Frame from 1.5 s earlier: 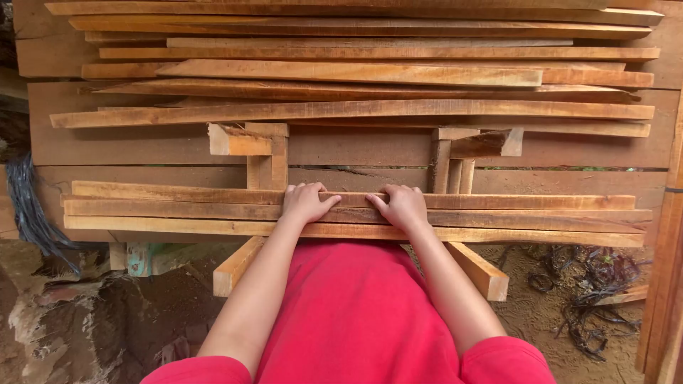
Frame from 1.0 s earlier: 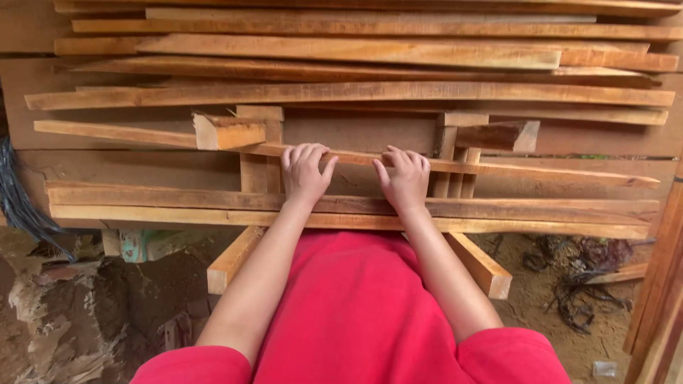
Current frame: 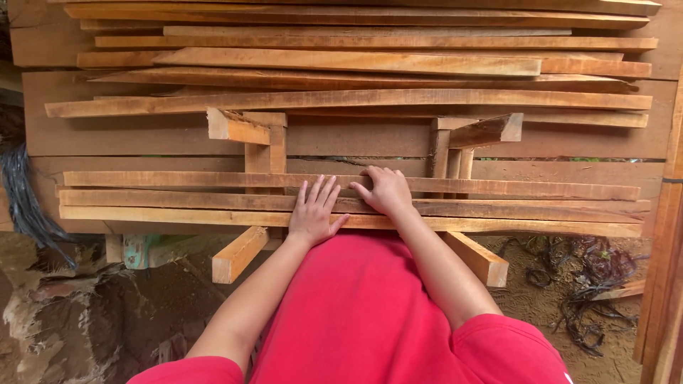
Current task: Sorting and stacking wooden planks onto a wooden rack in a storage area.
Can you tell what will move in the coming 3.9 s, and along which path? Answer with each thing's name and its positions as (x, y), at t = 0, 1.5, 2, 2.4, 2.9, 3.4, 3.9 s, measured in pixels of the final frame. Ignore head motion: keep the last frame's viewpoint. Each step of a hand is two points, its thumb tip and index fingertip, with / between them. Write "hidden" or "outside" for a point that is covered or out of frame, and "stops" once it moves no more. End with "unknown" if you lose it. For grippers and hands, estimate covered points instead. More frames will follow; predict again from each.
orange-brown wooden plank: (350, 182) (341, 181) (342, 196) (344, 196) (347, 193) stops
left hand: (349, 216)/(338, 185) (346, 205)/(345, 197) (352, 209)/(340, 182) (350, 193)/(335, 188) (345, 178)/(330, 191) (341, 179)/(328, 191) (339, 178)/(326, 180)
right hand: (356, 184)/(364, 176) (357, 191)/(370, 173) (356, 196)/(365, 188) (352, 195)/(367, 192) (347, 194)/(368, 195) (347, 191)/(367, 192) (350, 172)/(363, 179)

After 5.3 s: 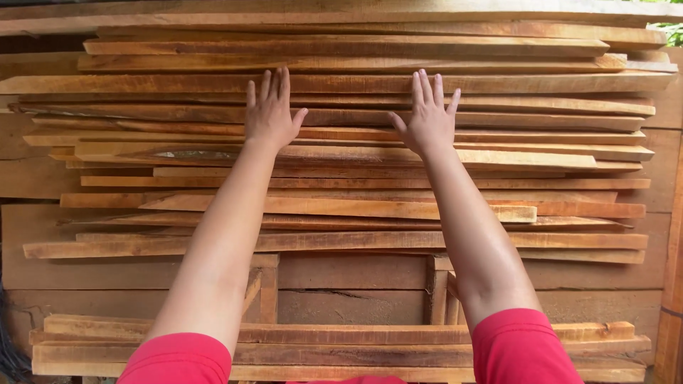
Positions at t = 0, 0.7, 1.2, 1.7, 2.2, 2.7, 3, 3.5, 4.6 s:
wooden plank with a pointed end: (339, 84) (353, 156) (364, 343) (347, 335) (326, 290) (335, 279) (332, 291) (330, 298) (328, 309)
left hand: (305, 107)/(282, 66) (289, 167)/(291, 143) outside/(292, 343) (295, 360)/(294, 329) (304, 304)/(302, 287) (320, 286)/(313, 262) (320, 284)/(311, 279) (317, 302)/(301, 279) (316, 314)/(300, 297)
right hand: (388, 113)/(417, 74) (413, 181)/(425, 155) (453, 365)/(461, 320) (422, 357)/(427, 318) (397, 307)/(405, 293) (378, 294)/(389, 272) (371, 299)/(381, 292) (364, 306)/(377, 293) (365, 321)/(375, 308)

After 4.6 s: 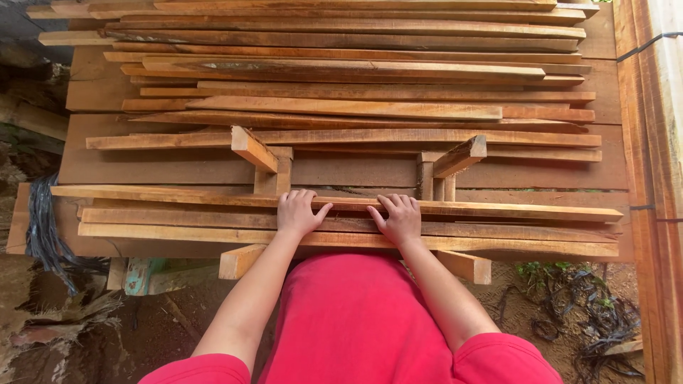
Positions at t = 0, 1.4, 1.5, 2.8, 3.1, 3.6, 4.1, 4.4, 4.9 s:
left hand: (329, 206)/(315, 197) (331, 219)/(319, 200) (331, 218)/(319, 199) (330, 217)/(322, 198) (330, 218)/(322, 201) (330, 218)/(323, 202) (328, 212)/(319, 202) (326, 196)/(318, 206) (364, 156)/(351, 169)
right hand: (371, 208)/(379, 198) (375, 210)/(385, 203) (374, 210)/(384, 202) (371, 213)/(381, 199) (372, 216)/(383, 202) (366, 242)/(376, 201) (368, 217)/(377, 203) (367, 197)/(381, 206) (380, 108)/(389, 116)

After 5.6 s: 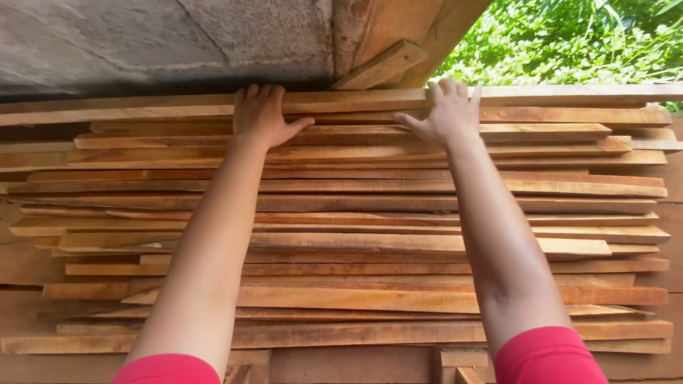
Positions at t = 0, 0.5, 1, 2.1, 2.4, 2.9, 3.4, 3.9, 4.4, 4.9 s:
long pale plank with a reddish side: (341, 101) (335, 107) (339, 115) (347, 175) (325, 241) (321, 259) (332, 275) (358, 306) outside outside
long pale wooden plank: hidden hidden hidden (293, 167) (281, 241) (280, 265) (277, 286) (276, 315) stops
short tan wooden plank: hidden hidden hidden hidden (339, 163) (345, 183) stops
left hand: (311, 118)/(280, 97) (314, 124)/(276, 100) (316, 130)/(284, 115) (297, 196)/(289, 155) (290, 243)/(292, 205) (312, 265)/(294, 232) (312, 288)/(292, 246) (289, 293)/(286, 275) outside outside
right hand: (395, 115)/(429, 84) (392, 124)/(437, 88) (387, 130)/(422, 119) (416, 183)/(424, 144) (401, 245)/(408, 205) (399, 271)/(401, 243) (397, 273)/(400, 260) (417, 311)/(423, 288) outside outside

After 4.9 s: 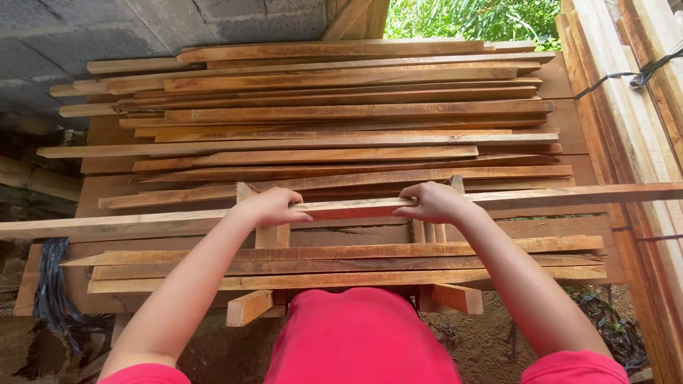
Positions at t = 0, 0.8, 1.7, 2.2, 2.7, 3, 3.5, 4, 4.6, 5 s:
long pale plank with a reddish side: (347, 209) (344, 219) (320, 222) (315, 231) (315, 235) (316, 235) (321, 241) (329, 246) (329, 266) (330, 278)
left hand: (307, 221)/(296, 217) (313, 225)/(315, 224) (327, 219)/(319, 221) (328, 228)/(317, 231) (327, 233)/(315, 236) (325, 237)/(315, 231) (325, 237)/(310, 240) (324, 256)/(308, 246) (316, 275)/(313, 259) (316, 287)/(316, 269)
right hand: (396, 215)/(402, 207) (387, 222)/(387, 216) (369, 215)/(381, 219) (368, 226)/(380, 229) (368, 231)/(380, 233) (369, 236)/(381, 230) (371, 241)/(382, 234) (371, 255)/(385, 242) (378, 275)/(381, 257) (385, 285)/(383, 267)

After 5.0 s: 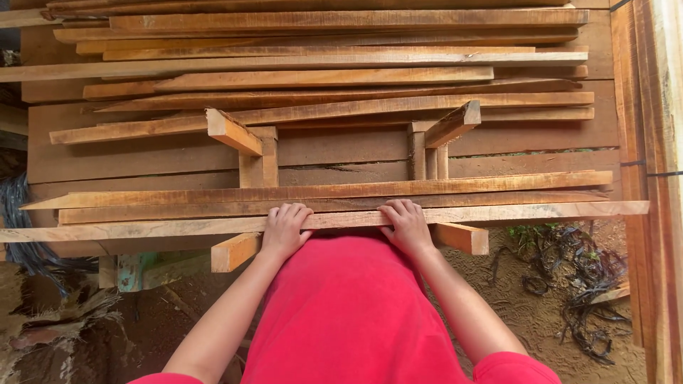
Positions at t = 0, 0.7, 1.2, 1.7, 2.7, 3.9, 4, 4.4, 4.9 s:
long pale plank with a reddish side: (326, 221) (328, 219) (332, 219) (336, 219) (340, 220) (333, 220) stops
left hand: (312, 230)/(311, 212) (313, 228)/(312, 211) (313, 229)/(313, 212) (311, 232)/(312, 212) (316, 231)/(311, 218) (317, 229)/(319, 212) (318, 229)/(318, 212) (318, 230)/(318, 212) (332, 208)/(325, 200)
right hand: (382, 227)/(381, 208) (384, 228)/(383, 210) (387, 225)/(386, 210) (385, 228)/(384, 209) (384, 232)/(389, 216) (380, 229)/(376, 211) (379, 227)/(376, 210) (379, 227)/(375, 210) (367, 207)/(372, 197)

